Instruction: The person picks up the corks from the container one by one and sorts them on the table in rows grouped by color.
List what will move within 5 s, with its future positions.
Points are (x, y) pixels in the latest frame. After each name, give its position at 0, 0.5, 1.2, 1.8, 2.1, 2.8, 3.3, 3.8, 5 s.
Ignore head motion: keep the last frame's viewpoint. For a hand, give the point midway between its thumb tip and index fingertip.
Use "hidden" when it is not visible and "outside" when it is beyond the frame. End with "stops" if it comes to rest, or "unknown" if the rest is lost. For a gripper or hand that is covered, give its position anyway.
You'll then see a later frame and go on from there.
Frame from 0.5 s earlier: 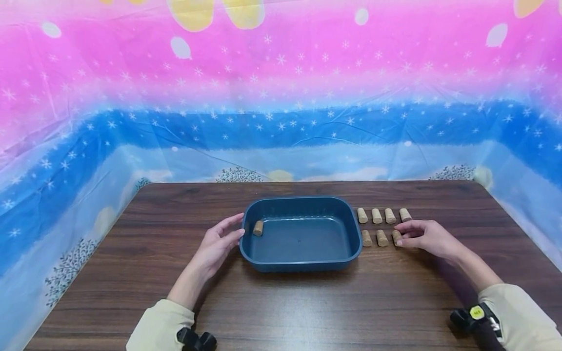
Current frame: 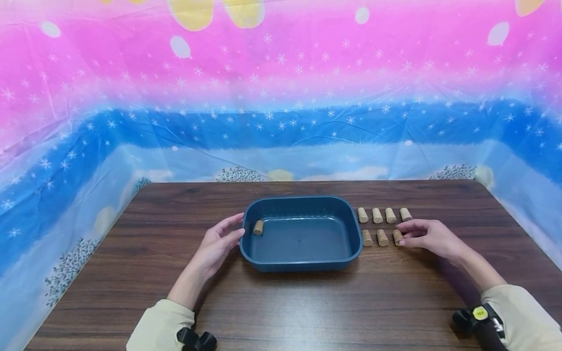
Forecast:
brown cork: (258, 227) (258, 227) (258, 227) (258, 227) (258, 227) (258, 227) (258, 227) (258, 228) (264, 216)
right hand: (387, 231) (386, 218) (339, 205) (290, 204) (273, 209) (254, 217) (253, 222) (253, 223) (260, 215)

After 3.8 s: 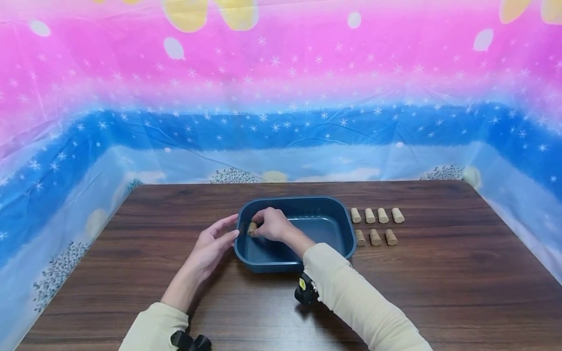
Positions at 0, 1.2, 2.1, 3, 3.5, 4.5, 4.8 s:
brown cork: (252, 229) (259, 217) (297, 216) (333, 214) (354, 211) (395, 222) (402, 229)
right hand: (247, 225) (254, 216) (291, 215) (328, 211) (348, 208) (384, 219) (391, 225)

